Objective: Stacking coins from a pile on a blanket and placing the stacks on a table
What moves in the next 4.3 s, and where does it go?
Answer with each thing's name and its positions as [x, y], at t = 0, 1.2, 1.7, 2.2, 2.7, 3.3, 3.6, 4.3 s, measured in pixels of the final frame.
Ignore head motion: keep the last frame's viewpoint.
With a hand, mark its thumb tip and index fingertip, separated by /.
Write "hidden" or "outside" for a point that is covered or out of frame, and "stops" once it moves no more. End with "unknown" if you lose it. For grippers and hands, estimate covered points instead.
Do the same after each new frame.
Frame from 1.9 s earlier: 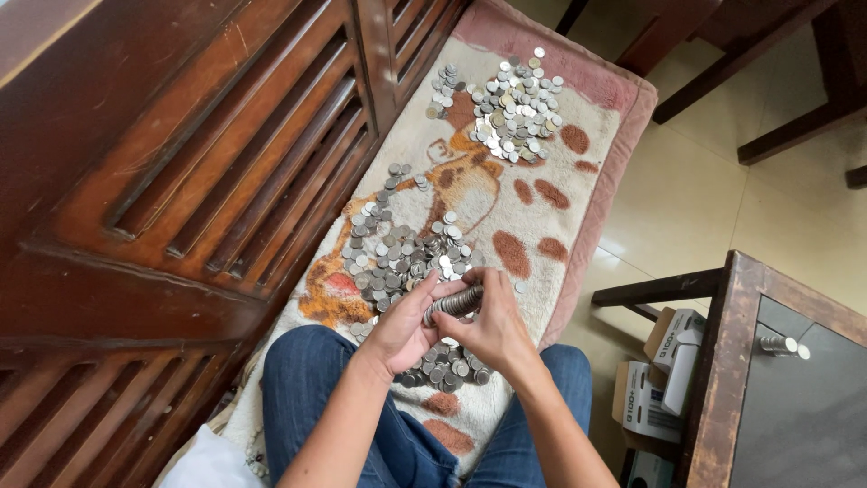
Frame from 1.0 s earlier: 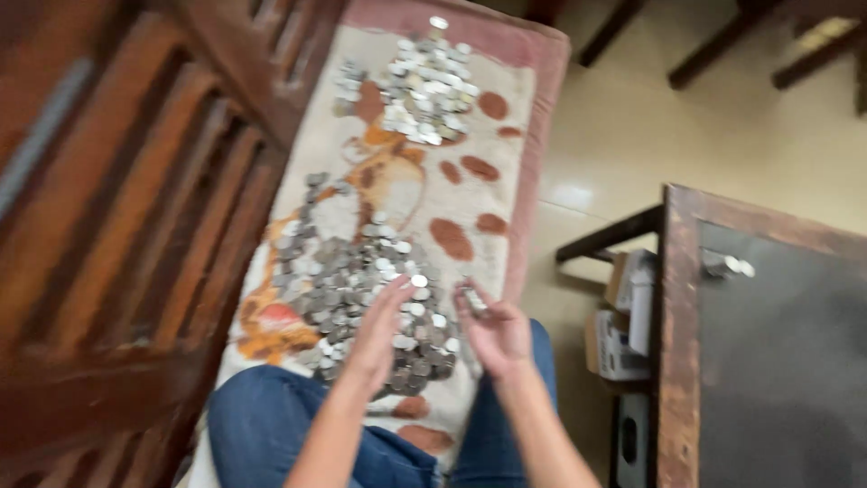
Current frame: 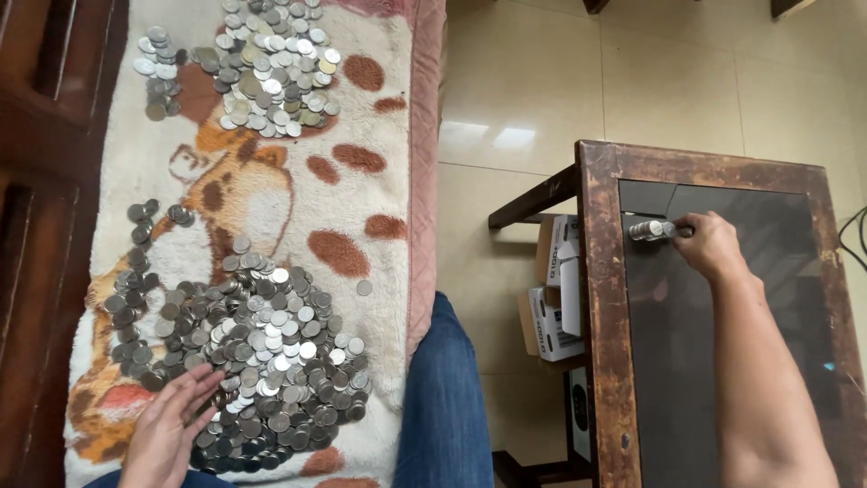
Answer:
stack of silver coins: hidden hidden hidden hidden [227, 379] [243, 374] [213, 394] [207, 410]
left hand: [188, 383]/[206, 366] [190, 394]/[193, 379] [254, 368]/[208, 341] [232, 342]/[224, 326] [214, 344]/[225, 338] [226, 359]/[236, 336] [186, 386]/[209, 342] [210, 376]/[246, 340]
right hand: [673, 236]/[671, 225] [695, 236]/[705, 197] [317, 334]/[335, 291] [300, 334]/[299, 320] [238, 388]/[210, 362] [302, 327]/[294, 339] [277, 361]/[263, 340] [186, 433]/[186, 420]

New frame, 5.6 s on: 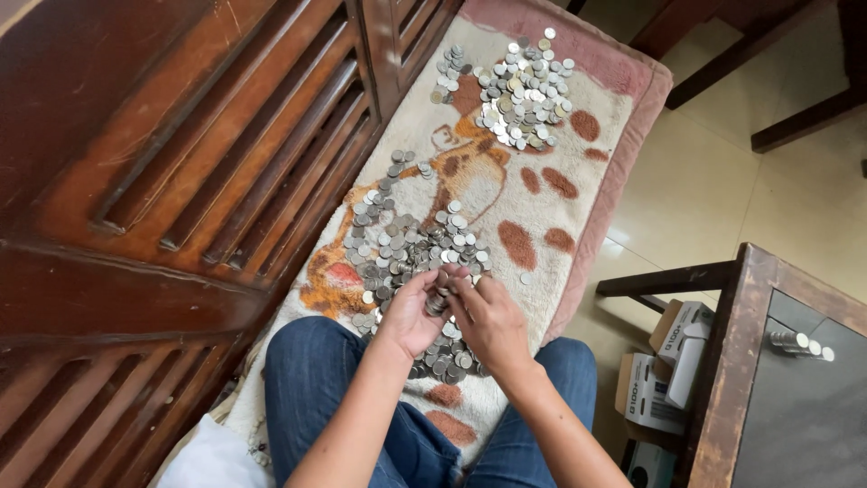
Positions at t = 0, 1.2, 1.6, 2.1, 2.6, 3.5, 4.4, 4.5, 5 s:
stack of silver coins: [438, 297] [455, 295] [436, 297] [438, 304] [381, 283] [420, 307] [450, 301] stops
left hand: [439, 271]/[454, 266] [443, 278]/[468, 266] [432, 277]/[454, 269] [434, 284]/[456, 275] [375, 264]/[384, 256] [419, 281]/[434, 276] [450, 282]/[463, 278] [439, 272]/[463, 278] [435, 271]/[465, 283]
right hand: [454, 296]/[457, 283] [442, 310]/[462, 284] [454, 307]/[454, 293] [501, 296]/[499, 282] [475, 284]/[467, 276] [448, 285]/[436, 270] [461, 303]/[460, 274] [463, 303]/[463, 276] [464, 309]/[465, 281]

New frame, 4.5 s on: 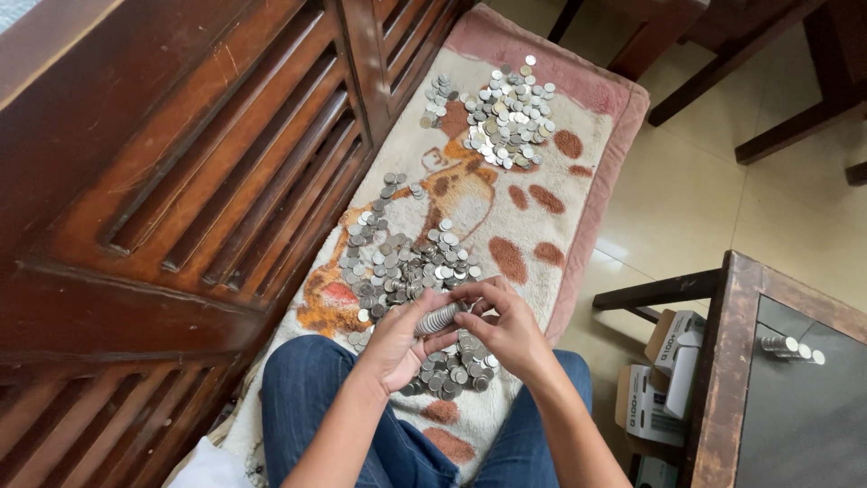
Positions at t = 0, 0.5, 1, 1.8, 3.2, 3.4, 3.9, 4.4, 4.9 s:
right hand: [453, 316]/[453, 290] [454, 322]/[455, 295] [455, 324]/[459, 297] [444, 328]/[460, 297] [434, 330]/[463, 289] [437, 328]/[463, 288] [434, 330]/[464, 287] [427, 332]/[460, 287] [445, 321]/[456, 282]

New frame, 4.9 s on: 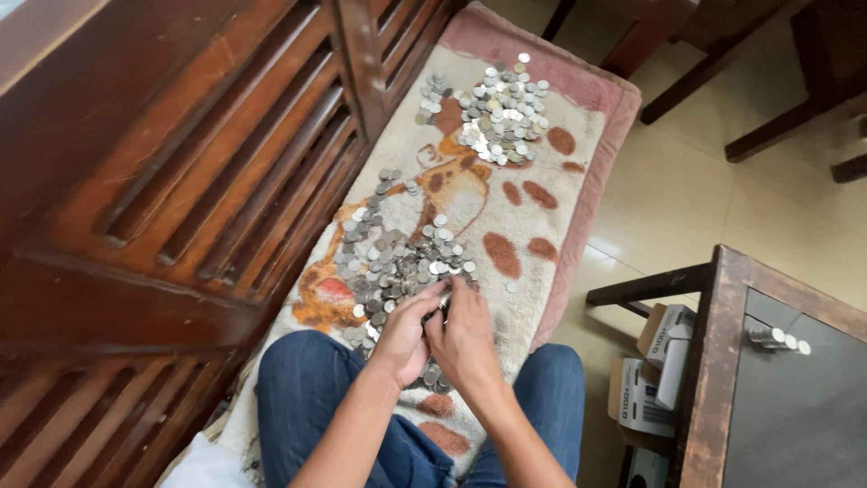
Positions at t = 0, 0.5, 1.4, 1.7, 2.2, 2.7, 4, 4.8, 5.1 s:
stack of silver coins: [446, 301] [512, 299] [804, 360] [805, 357] stops
stack of silver coins: hidden [449, 315] [431, 313] [424, 317] [419, 320] [374, 329] [393, 281] [327, 335] [329, 333]
left hand: [434, 296]/[445, 283] [465, 298]/[478, 281] [438, 296]/[446, 294] [431, 303]/[440, 300] [426, 306]/[433, 304] [381, 321]/[378, 316] [390, 259]/[397, 262] [336, 307]/[333, 326] [339, 304]/[335, 322]
right hand: [440, 315]/[451, 277] [532, 308]/[513, 281] [793, 361]/[795, 354] [795, 361]/[787, 344] [791, 362]/[788, 346] [763, 346]/[764, 328] [435, 268]/[430, 261] [444, 304]/[448, 289] [465, 298]/[453, 269]

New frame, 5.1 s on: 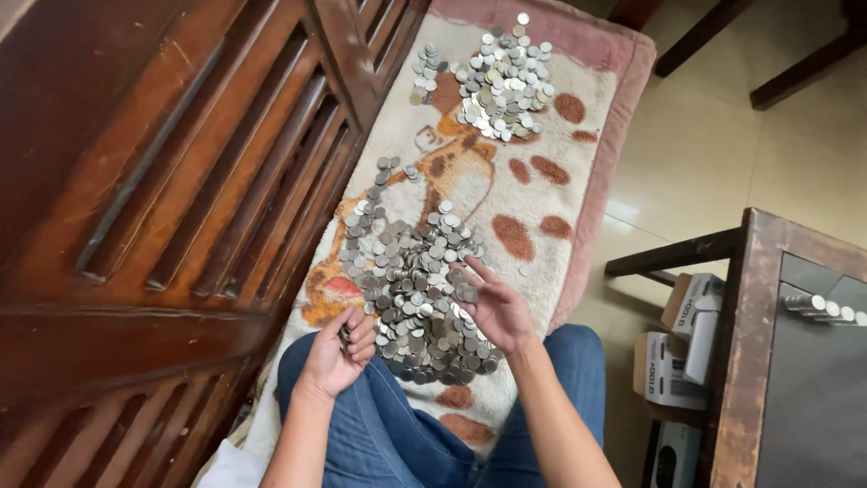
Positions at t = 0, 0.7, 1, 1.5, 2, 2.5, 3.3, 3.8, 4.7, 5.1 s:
stack of silver coins: [344, 336] [348, 332] [374, 330] [377, 318] [407, 320] [440, 296] [442, 303] [439, 302] [448, 313] [449, 308]
left hand: [352, 306]/[349, 324] [356, 304]/[355, 320] [379, 319]/[386, 305] [377, 302]/[387, 302] [410, 302]/[420, 290] [429, 278]/[437, 270] [432, 280]/[455, 273] [427, 279]/[449, 272] [463, 295]/[477, 300] [444, 281]/[472, 275]
right hand: [481, 288]/[467, 258] [484, 293]/[470, 252] [491, 282]/[483, 268] [467, 267]/[462, 239] [452, 299]/[453, 278] [473, 290]/[469, 265] [487, 278]/[475, 279] [480, 275]/[479, 285] [443, 289]/[437, 284] [466, 286]/[466, 277]

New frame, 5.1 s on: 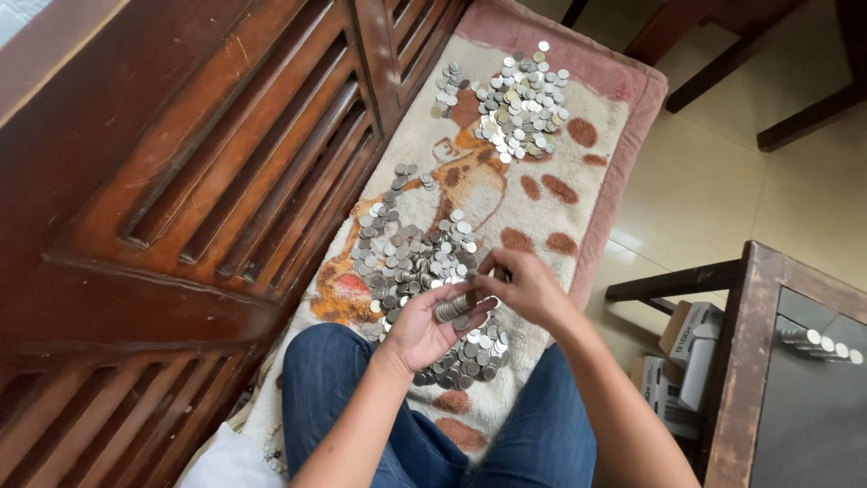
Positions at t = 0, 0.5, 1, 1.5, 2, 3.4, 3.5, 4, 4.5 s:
stack of silver coins: [454, 308] [450, 306] [447, 308] [441, 310] [441, 281] [454, 312] stops
left hand: [451, 281]/[477, 278] [455, 285]/[462, 273] [447, 279]/[465, 274] [445, 282]/[457, 277] [433, 271]/[443, 262] [457, 306]/[461, 289] [459, 304]/[465, 293] [433, 282]/[463, 296] [435, 280]/[464, 293]
right hand: [473, 287]/[472, 279] [495, 261]/[480, 236] [491, 266]/[482, 237] [460, 315]/[445, 300] [478, 267]/[477, 261] [478, 307]/[470, 287] [471, 313]/[462, 289] [469, 313]/[466, 295] [462, 313]/[466, 292]

